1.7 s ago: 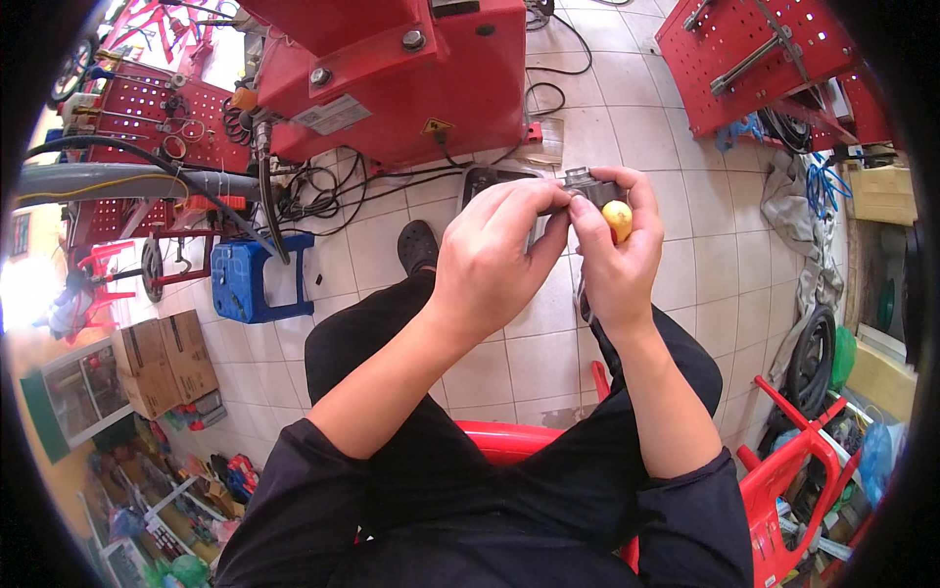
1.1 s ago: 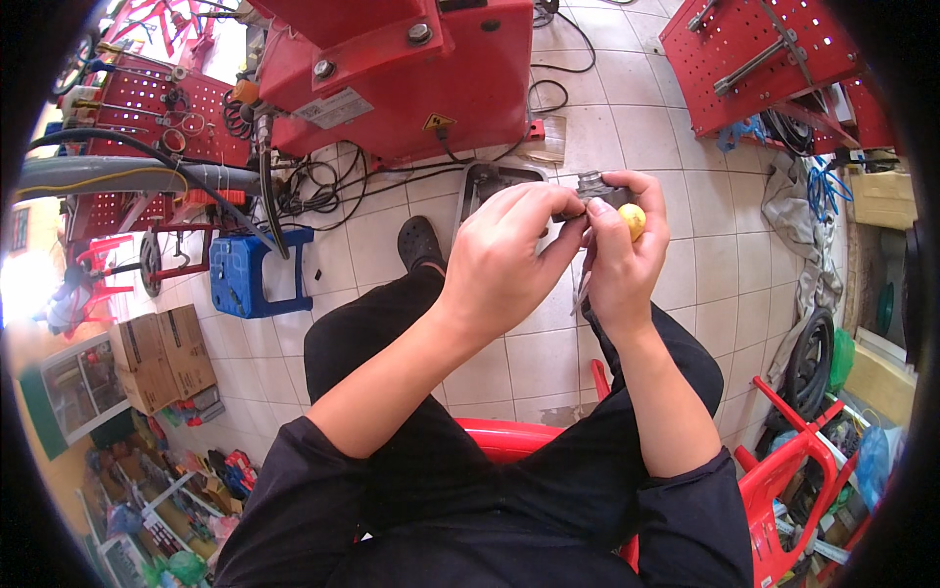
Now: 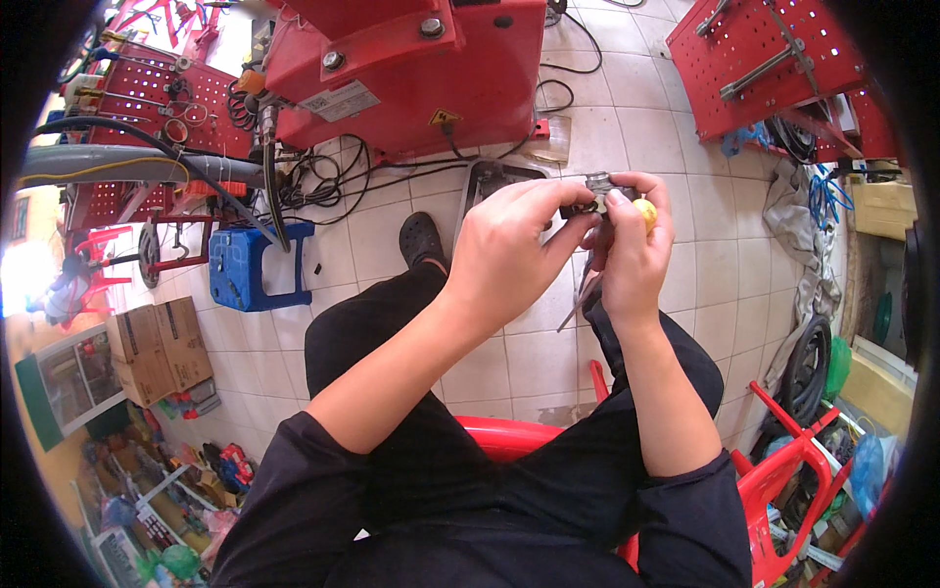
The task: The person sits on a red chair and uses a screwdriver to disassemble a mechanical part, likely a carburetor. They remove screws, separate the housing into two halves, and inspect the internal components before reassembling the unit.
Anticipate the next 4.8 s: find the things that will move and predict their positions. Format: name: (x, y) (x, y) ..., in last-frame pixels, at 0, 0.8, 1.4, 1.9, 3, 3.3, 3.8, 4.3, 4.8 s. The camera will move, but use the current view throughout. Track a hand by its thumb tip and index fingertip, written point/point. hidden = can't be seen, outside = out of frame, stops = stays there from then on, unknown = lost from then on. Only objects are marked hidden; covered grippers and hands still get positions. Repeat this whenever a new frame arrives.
grey metal housing: (596, 198) (610, 209) (616, 200) (593, 187) (571, 218) (577, 189) (538, 171) (479, 152) (411, 153)
long screwdriver with yellow and red handle: (642, 218) (664, 241) (661, 246) (625, 239) (632, 250) (633, 222) (590, 209) (548, 215) (541, 232)
left hand: (581, 218)/(582, 193) (588, 235)/(595, 200) (584, 230)/(592, 212) (580, 211)/(580, 154) (547, 255)/(557, 163) (558, 214)/(560, 144) (515, 154)/(531, 130) (445, 112)/(489, 122) (376, 129)/(429, 116)
right hand: (612, 192)/(615, 181) (631, 211)/(633, 183) (620, 218)/(637, 180) (640, 184)/(619, 174) (585, 266)/(600, 152) (583, 224)/(595, 160) (551, 190)/(549, 199) (534, 221)/(535, 224) (533, 237)/(538, 235)

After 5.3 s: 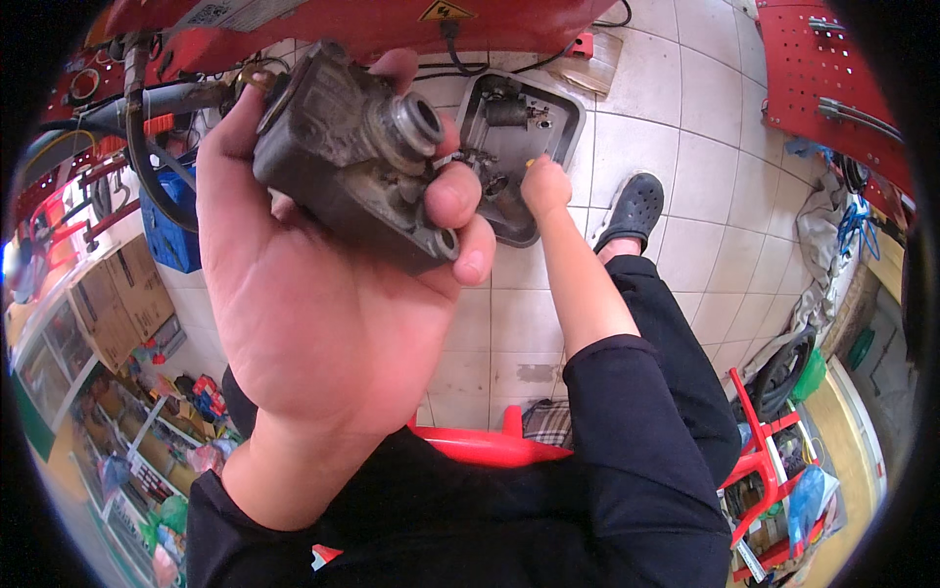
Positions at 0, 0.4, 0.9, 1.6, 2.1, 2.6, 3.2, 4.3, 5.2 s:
grey metal housing: (352, 154) (400, 149) (428, 156) (401, 127) (628, 248) (688, 371) (672, 392) (683, 392) (668, 357)
long screwdriver with yellow and red handle: (532, 163) (573, 253) (568, 245) (590, 165) hidden (790, 421) (789, 432) (782, 421) (781, 408)
small metal screw: hidden hidden hidden (564, 158) (839, 430) (727, 412) (717, 438) (712, 423) (712, 398)
left hand: (242, 101)/(425, 53) (312, 92)/(449, 70) (345, 106)/(454, 86) (298, 78)/(420, 49) (656, 184)/(667, 112) (721, 380)/(748, 284) (707, 427)/(721, 283) (698, 402)/(710, 322) (698, 342)/(696, 300)
right hand: (534, 168)/(541, 168) (529, 175)/(535, 176) (529, 173)/(529, 179) (572, 147)/(572, 145) (846, 460)/(870, 370) (741, 432)/(751, 382) (738, 454)/(748, 407) (723, 429)/(739, 408) (723, 412)/(738, 383)

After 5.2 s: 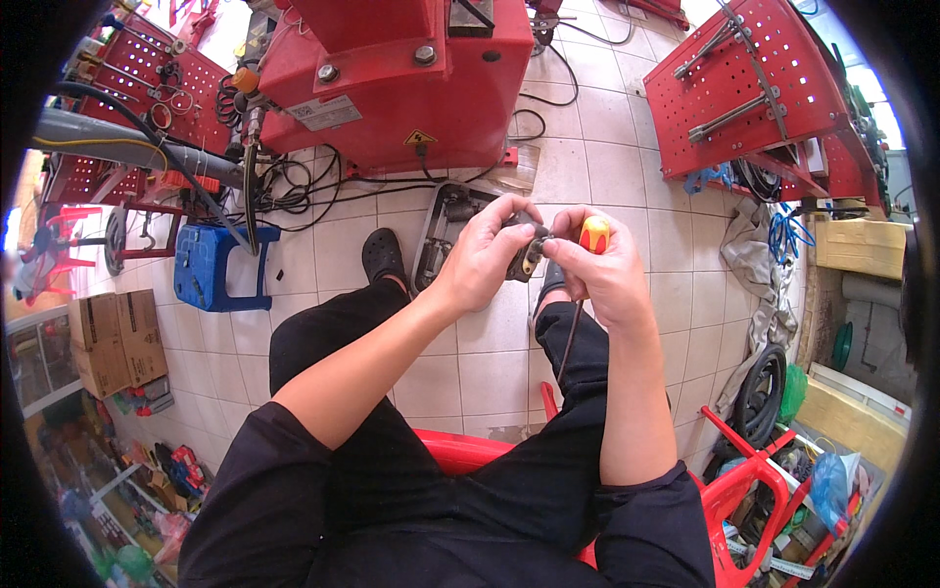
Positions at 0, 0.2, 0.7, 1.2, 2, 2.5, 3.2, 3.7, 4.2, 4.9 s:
grey metal housing: (526, 250) (526, 250) (526, 250) (517, 246) (517, 235) (511, 234) (495, 261) (469, 486) (469, 540) (469, 550)
long screwdriver with yellow and red handle: (593, 240) (594, 240) (592, 242) (596, 253) (565, 270) (565, 264) (836, 479) hidden hidden hidden
left hand: (527, 226)/(533, 224) (526, 227)/(537, 225) (525, 229)/(541, 223) (512, 217)/(533, 217) (509, 221)/(518, 206) (496, 209)/(515, 198) (476, 217)/(518, 219) (446, 475)/(485, 461) (449, 540)/(488, 526) (448, 554)/(484, 536)
right hand: (548, 242)/(556, 235) (547, 241)/(554, 234) (547, 241)/(554, 236) (548, 249)/(554, 243) (530, 272)/(540, 260) (523, 262)/(542, 238) unknown

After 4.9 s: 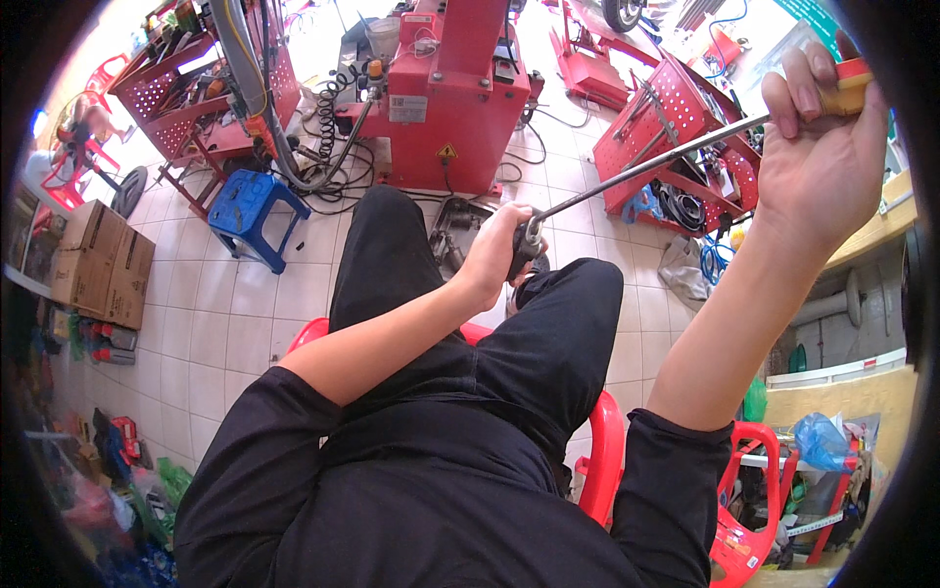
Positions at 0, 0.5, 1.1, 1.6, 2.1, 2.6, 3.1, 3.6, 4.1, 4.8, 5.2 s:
grey metal housing: (526, 245) (525, 246) (526, 245) (527, 248) (516, 223) (499, 202) (502, 207) stops
long screwdriver with yellow and red handle: (764, 119) (768, 119) (767, 119) (762, 123) (692, 102) (628, 98) (620, 110) (628, 116) stops
left hand: (520, 210)/(536, 220) (520, 211)/(539, 217) (521, 212)/(540, 217) (523, 215)/(538, 216) (521, 193)/(530, 196) (502, 190)/(509, 191) (505, 193)/(513, 198) (508, 194)/(515, 198) stops

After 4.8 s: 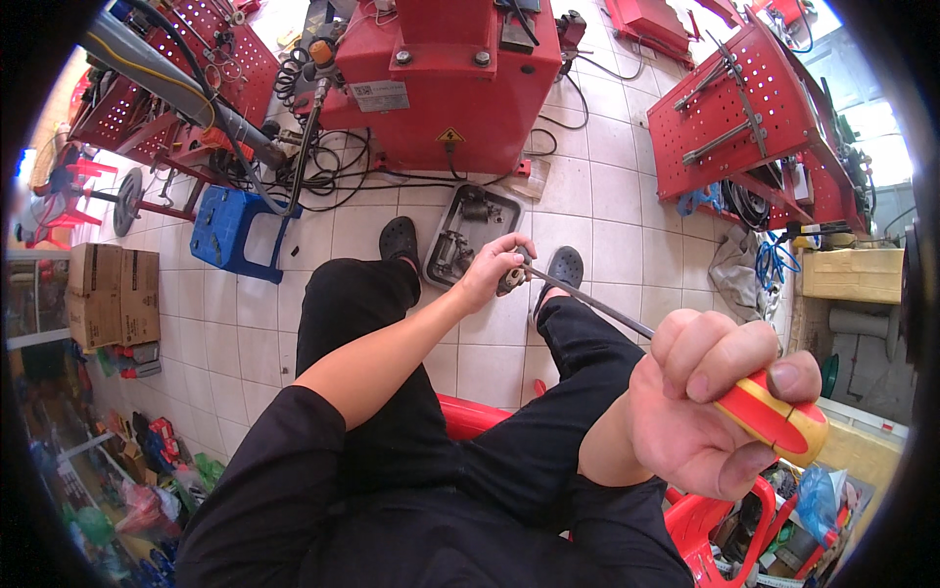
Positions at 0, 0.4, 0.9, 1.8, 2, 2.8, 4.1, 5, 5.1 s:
long screwdriver with yellow and red handle: (742, 400) (746, 389) (689, 367) (665, 346) (681, 338) (677, 288) (690, 268) (686, 271) (702, 278)
left hand: (520, 258)/(532, 257) (520, 258)/(530, 255) (517, 255)/(532, 263) (519, 267)/(531, 274) stops
right hand: (758, 494)/(789, 377) (766, 485)/(802, 347) (721, 465)/(788, 329) (665, 426)/(762, 272) (648, 427)/(723, 266) (639, 305)/(720, 225) (684, 260)/(734, 195) (688, 283)/(733, 196) (695, 303)/(741, 206)

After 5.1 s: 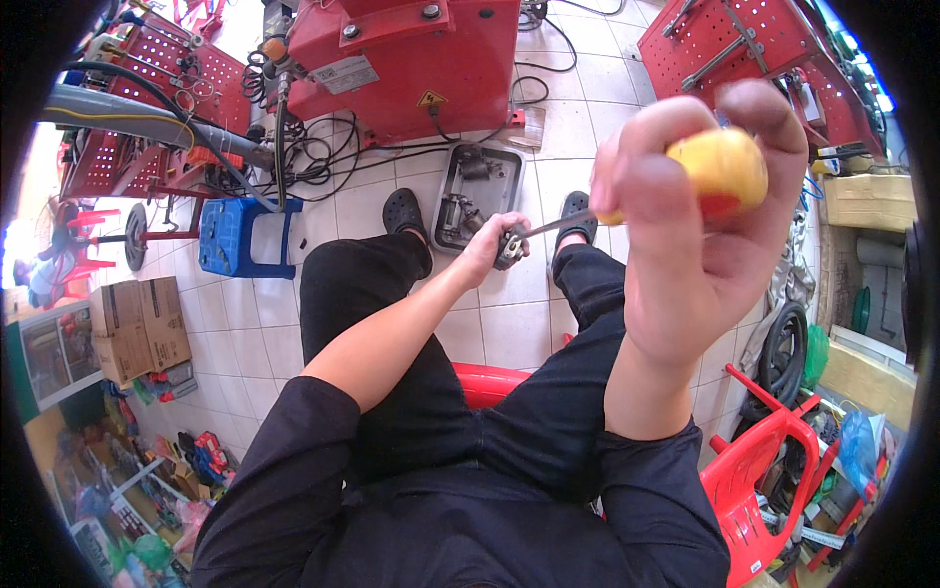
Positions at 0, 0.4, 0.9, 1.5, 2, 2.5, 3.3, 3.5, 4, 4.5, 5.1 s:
long screwdriver with yellow and red handle: (690, 176) (667, 165) (664, 189) (700, 236) (698, 209) (718, 208) (722, 231) (723, 231) (714, 222) (740, 186) (651, 233)
left hand: (511, 214)/(529, 229) (510, 216)/(528, 231) (512, 217)/(531, 234) (526, 231)/(539, 250) (525, 230)/(537, 250) (515, 216)/(532, 231) (511, 214)/(528, 226) (511, 214)/(528, 227) (513, 215)/(529, 229) (524, 223)/(531, 239) (514, 215)/(527, 231)
right hand: (684, 215)/(723, 67) (654, 170)/(703, 77) (758, 239)/(631, 76) (759, 283)/(690, 162) (851, 275)/(696, 141) (848, 290)/(732, 144) (859, 309)/(736, 181) (855, 301)/(731, 182) (848, 281)/(720, 173) (855, 216)/(750, 142) (760, 240)/(728, 101)

